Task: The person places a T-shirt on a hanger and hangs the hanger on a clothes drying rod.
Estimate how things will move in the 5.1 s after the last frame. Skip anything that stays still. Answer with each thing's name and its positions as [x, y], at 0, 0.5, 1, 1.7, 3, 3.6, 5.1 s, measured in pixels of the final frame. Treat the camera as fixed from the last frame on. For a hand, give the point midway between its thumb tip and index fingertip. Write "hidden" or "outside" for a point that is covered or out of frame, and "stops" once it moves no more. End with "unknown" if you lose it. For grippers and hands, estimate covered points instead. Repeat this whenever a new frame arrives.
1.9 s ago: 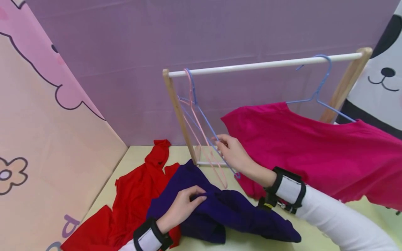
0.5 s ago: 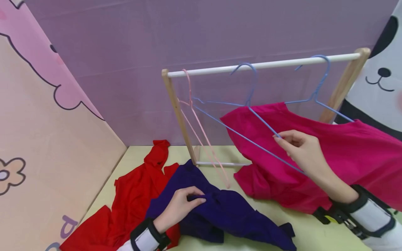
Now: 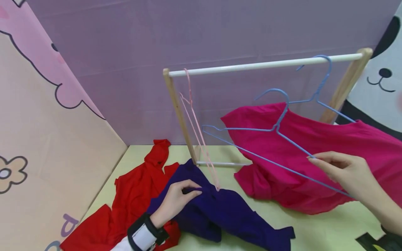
blue wire hanger: [277, 129] [288, 154] [292, 165] [294, 169] [246, 184] [222, 191] [211, 185]
left hand: [203, 190] [201, 186] [198, 184] [199, 185] [210, 197] [220, 195] [211, 190]
right hand: [313, 161] [332, 178] [340, 188] [341, 191] [289, 199] [262, 201] [258, 227]

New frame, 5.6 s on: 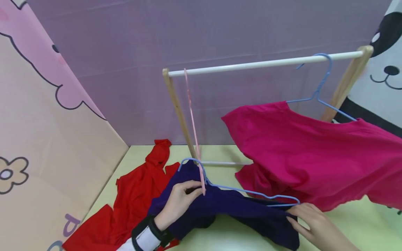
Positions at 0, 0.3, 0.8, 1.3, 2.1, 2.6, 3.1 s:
blue wire hanger: [207, 183] [207, 183] [213, 189] [221, 189] [225, 192] [243, 191] hidden
dark purple T-shirt: [223, 206] [226, 206] [225, 211] [225, 211] [228, 211] [234, 217] hidden
left hand: [206, 189] [206, 188] [211, 193] [218, 193] [221, 195] [215, 194] unknown
right hand: [286, 218] [293, 212] [273, 200] [253, 202] [260, 206] [282, 210] unknown

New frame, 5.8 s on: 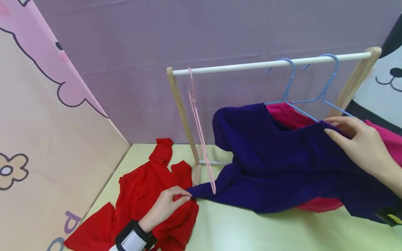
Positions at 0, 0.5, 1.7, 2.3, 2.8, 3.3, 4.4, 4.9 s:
dark purple T-shirt: [292, 164] [299, 158] stops
red T-shirt: [144, 198] [144, 198] [149, 197] [159, 204] [164, 200] [185, 206] [194, 199] [202, 194]
left hand: [191, 196] [177, 198] [166, 218] [161, 198] [170, 175] [197, 170] [231, 225] [208, 222]
right hand: [326, 125] [313, 166] [297, 209] [295, 210] [282, 211] [242, 212] [232, 190] [250, 179]

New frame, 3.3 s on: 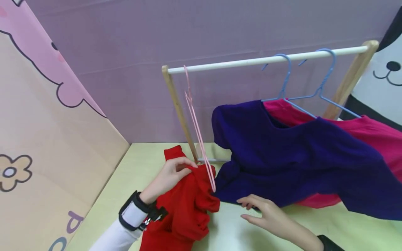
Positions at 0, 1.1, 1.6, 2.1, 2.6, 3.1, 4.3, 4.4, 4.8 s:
red T-shirt: [182, 206] [191, 198] [199, 192] [222, 195] [233, 196] [231, 204] [229, 210] stops
left hand: [195, 168] [230, 223] [207, 220] [188, 200] [184, 180] [193, 185] [202, 190] stops
right hand: [240, 209] [231, 188] [249, 176] [276, 170] [293, 176] [280, 186] [215, 147] [213, 147] [219, 143]

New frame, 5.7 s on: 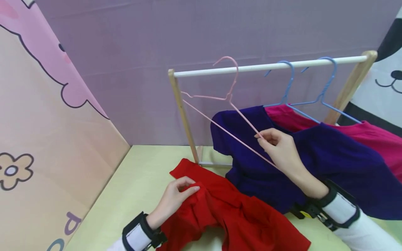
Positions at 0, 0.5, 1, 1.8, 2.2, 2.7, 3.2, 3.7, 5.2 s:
red T-shirt: [229, 211] [224, 209] [222, 209] [224, 213] [225, 215] [226, 213] [227, 214] [225, 211] [218, 202]
pink wire hanger: [229, 100] [278, 123] [297, 161] [283, 177] [261, 181] [237, 183] [216, 186] [205, 169] [187, 166]
left hand: [199, 186] [192, 178] [189, 176] [199, 183] [206, 200] [208, 198] [214, 193] [208, 176] [191, 169]
right hand: [258, 138] [311, 161] [339, 192] [331, 201] [311, 197] [282, 196] [257, 198] [238, 191] [268, 207]

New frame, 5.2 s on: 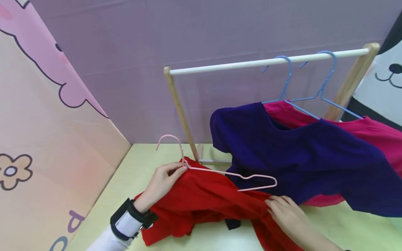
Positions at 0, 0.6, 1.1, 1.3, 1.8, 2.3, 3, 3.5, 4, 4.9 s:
red T-shirt: [217, 201] [223, 204] [224, 209] [224, 210] [230, 209] [236, 211] [240, 211] [248, 198] [258, 169] hidden
pink wire hanger: [185, 165] [193, 177] [209, 182] [211, 183] [222, 179] [239, 173] [243, 172] [255, 145] [264, 101] hidden
left hand: [189, 168] [197, 179] [211, 185] [213, 185] [213, 185] [208, 183] [202, 181] [182, 174] [183, 180] unknown
right hand: [267, 205] [280, 189] [249, 191] [244, 194] [260, 197] [279, 194] [294, 195] [306, 177] [310, 143] unknown

